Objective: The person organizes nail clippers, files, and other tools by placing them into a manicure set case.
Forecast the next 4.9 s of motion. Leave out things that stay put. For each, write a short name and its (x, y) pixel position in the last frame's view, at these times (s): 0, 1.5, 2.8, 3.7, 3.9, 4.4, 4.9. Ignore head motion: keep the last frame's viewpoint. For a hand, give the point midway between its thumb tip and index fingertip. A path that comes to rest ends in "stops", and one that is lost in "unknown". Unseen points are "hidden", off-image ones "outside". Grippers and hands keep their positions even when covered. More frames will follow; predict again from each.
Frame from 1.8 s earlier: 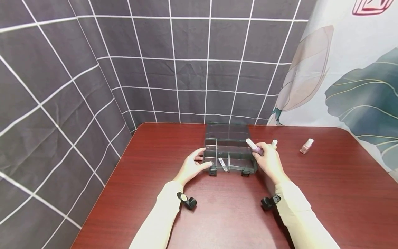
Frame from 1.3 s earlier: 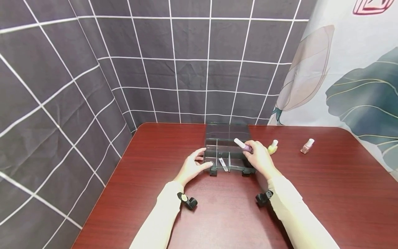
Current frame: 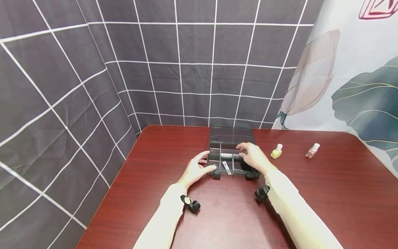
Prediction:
yellow nail polish bottle: (277, 151) (277, 151) (275, 151) (271, 144) (266, 142) (253, 140) (238, 145)
right hand: (241, 151) (288, 150) (276, 153) (274, 147) (269, 145) (257, 143) (243, 146)

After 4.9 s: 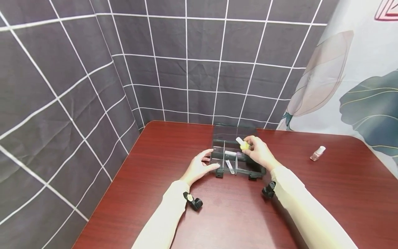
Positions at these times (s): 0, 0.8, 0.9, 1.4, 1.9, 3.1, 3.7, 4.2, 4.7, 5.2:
yellow nail polish bottle: (243, 145) (233, 149) stops
pink nail polish bottle: (318, 154) (318, 154) (318, 154) (318, 154) (318, 154) (317, 153) (318, 152) (317, 153) (313, 151) (296, 142)
right hand: (247, 146) (242, 149) (244, 149) (262, 144) (284, 150) (323, 154) (321, 154) (319, 154) (313, 152) (298, 143)

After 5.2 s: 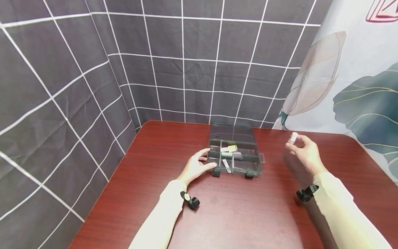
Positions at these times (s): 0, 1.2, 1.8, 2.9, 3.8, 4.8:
pink nail polish bottle: (292, 140) (251, 147) (246, 151) stops
left hand: (215, 157) (216, 158) (215, 157) (208, 137) (206, 126) (209, 112)
right hand: (293, 141) (253, 150) (251, 150) (262, 141) (265, 134) (269, 123)

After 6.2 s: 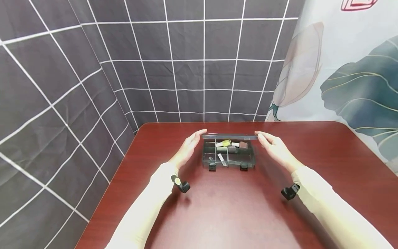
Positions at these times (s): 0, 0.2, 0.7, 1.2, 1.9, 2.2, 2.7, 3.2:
left hand: (206, 133) (208, 136) (210, 144) (213, 152) (213, 157) (213, 158) (213, 157) (217, 158)
right hand: (259, 135) (258, 139) (254, 148) (249, 155) (248, 159) (249, 160) (249, 157) (246, 158)

